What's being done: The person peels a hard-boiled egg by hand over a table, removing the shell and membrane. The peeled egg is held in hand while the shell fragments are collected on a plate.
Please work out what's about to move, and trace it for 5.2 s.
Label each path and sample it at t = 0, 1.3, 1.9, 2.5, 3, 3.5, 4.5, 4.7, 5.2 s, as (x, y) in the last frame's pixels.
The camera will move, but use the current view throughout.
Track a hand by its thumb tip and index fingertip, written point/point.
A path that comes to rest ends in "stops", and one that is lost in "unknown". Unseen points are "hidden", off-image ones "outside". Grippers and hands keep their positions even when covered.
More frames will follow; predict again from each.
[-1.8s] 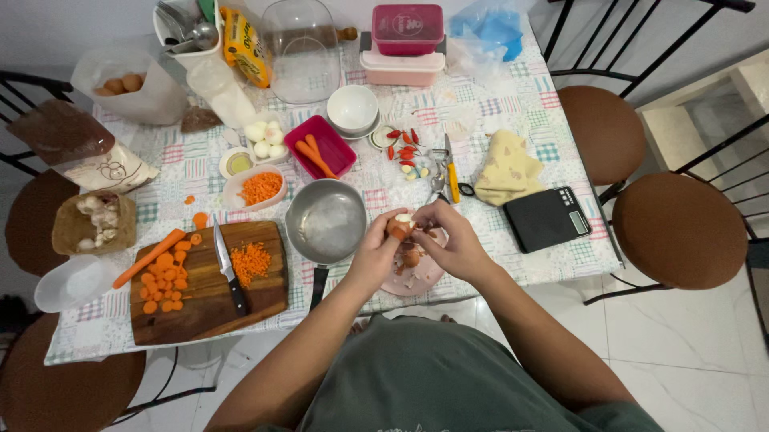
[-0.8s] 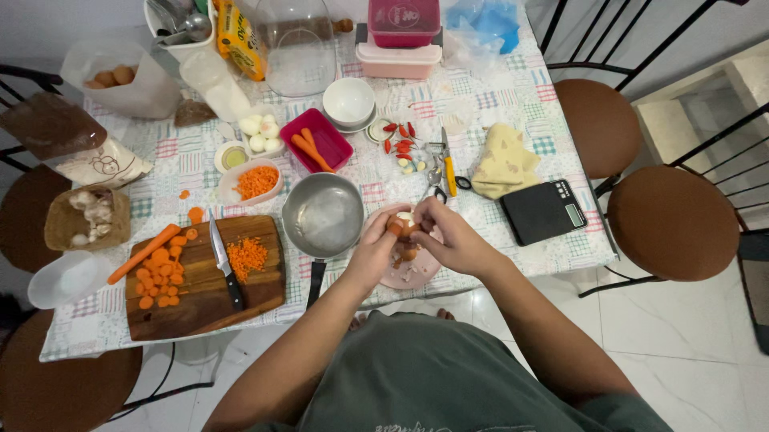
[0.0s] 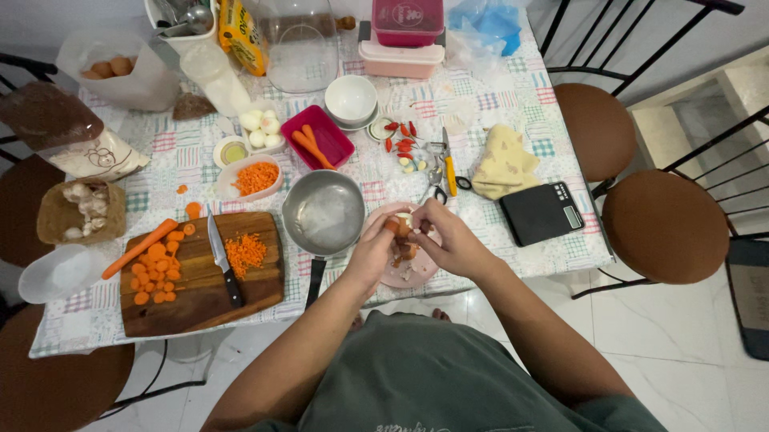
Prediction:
left hand: (391, 219)/(408, 214) (399, 226)/(398, 210) (400, 225)/(406, 209) (398, 223)/(404, 209) (402, 231)/(407, 210) (402, 229)/(406, 208) (386, 217)/(393, 203) (389, 218)/(394, 203) (396, 219)/(403, 207)
right hand: (412, 239)/(417, 227) (414, 225)/(414, 215) (421, 221)/(419, 214) (422, 219)/(419, 214) (420, 219)/(418, 215) (421, 217)/(417, 213) (421, 228)/(417, 223) (418, 223)/(415, 216) (413, 227)/(417, 216)

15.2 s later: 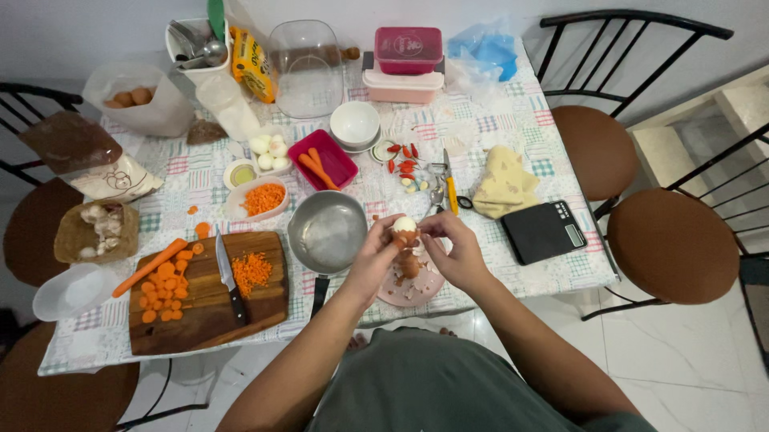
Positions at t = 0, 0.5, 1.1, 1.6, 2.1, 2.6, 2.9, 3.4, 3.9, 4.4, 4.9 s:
left hand: (401, 237)/(403, 218) (403, 244)/(405, 228) (398, 239)/(401, 225) (404, 243)/(403, 226) (401, 245)/(409, 234) (390, 236)/(394, 223) (397, 240)/(397, 221) (402, 254)/(405, 228) (406, 251)/(406, 229) (404, 255)/(402, 227) (400, 254)/(404, 226)
right hand: (424, 238)/(421, 227) (417, 248)/(420, 240) (418, 241)/(421, 233) (417, 243)/(414, 231) (418, 256)/(422, 246) (416, 253)/(418, 247) (416, 237)/(418, 227) (421, 238)/(421, 231) (418, 238)/(422, 234) (415, 238)/(417, 232) (415, 238)/(413, 231)

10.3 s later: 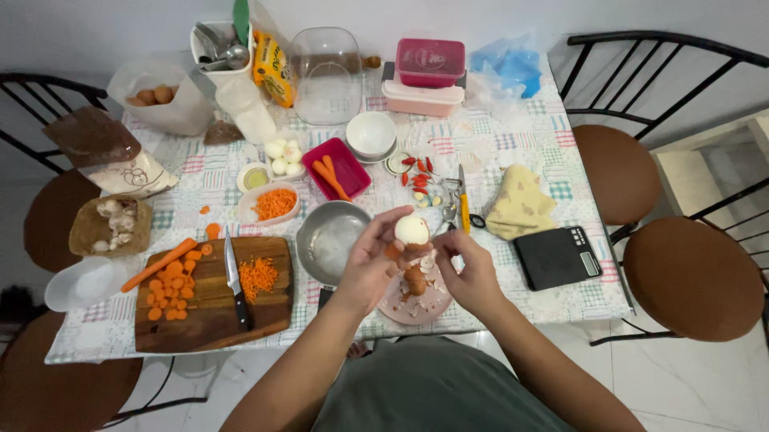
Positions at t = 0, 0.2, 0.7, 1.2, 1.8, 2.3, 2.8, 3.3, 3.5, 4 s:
partly peeled hard-boiled egg: (412, 233) (411, 234) (414, 233) (416, 231) (422, 234) (432, 244) (441, 255) (422, 231) (414, 225) (417, 239)
left hand: (402, 247)/(407, 213) (391, 240)/(410, 217) (394, 237)/(413, 219) (408, 240)/(412, 218) (418, 252)/(417, 219) (426, 259)/(429, 224) (435, 274)/(436, 233) (417, 248)/(418, 213) (411, 239)/(411, 207) (411, 244)/(422, 227)
right hand: (436, 253)/(437, 244) (431, 262)/(435, 247) (433, 260)/(432, 250) (433, 264)/(426, 252) (446, 247)/(449, 227) (453, 255)/(461, 247) (461, 257)/(470, 249) (442, 258)/(446, 251) (438, 251)/(441, 242) (433, 256)/(436, 240)

